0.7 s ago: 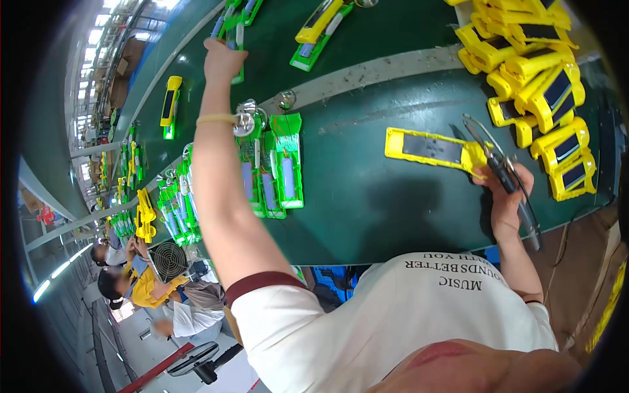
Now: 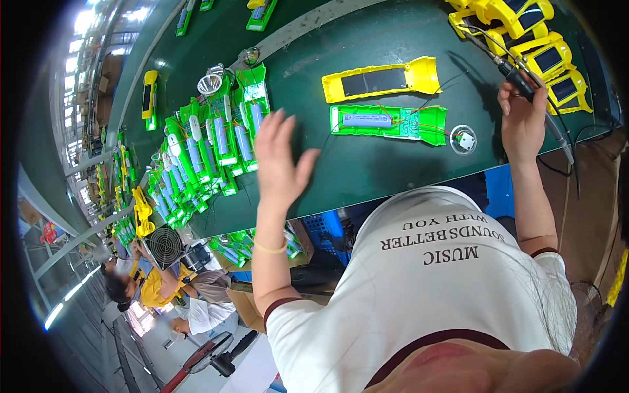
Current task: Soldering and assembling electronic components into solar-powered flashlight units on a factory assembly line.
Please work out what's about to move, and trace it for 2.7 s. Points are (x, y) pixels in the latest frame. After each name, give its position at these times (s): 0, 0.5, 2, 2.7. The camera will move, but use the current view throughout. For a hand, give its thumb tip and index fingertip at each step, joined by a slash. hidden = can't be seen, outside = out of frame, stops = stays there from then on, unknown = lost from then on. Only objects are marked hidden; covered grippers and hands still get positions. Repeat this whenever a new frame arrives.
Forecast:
soldering iron with gray handle: (524, 86) (499, 102) (465, 124) (461, 129)
left hand: (311, 150)/(292, 119) (359, 119)/(358, 103) (362, 126)/(356, 117) (358, 129)/(359, 117)
right hand: (544, 92)/(515, 72) (508, 99)/(505, 95) (454, 122)/(465, 113) (447, 126)/(460, 117)

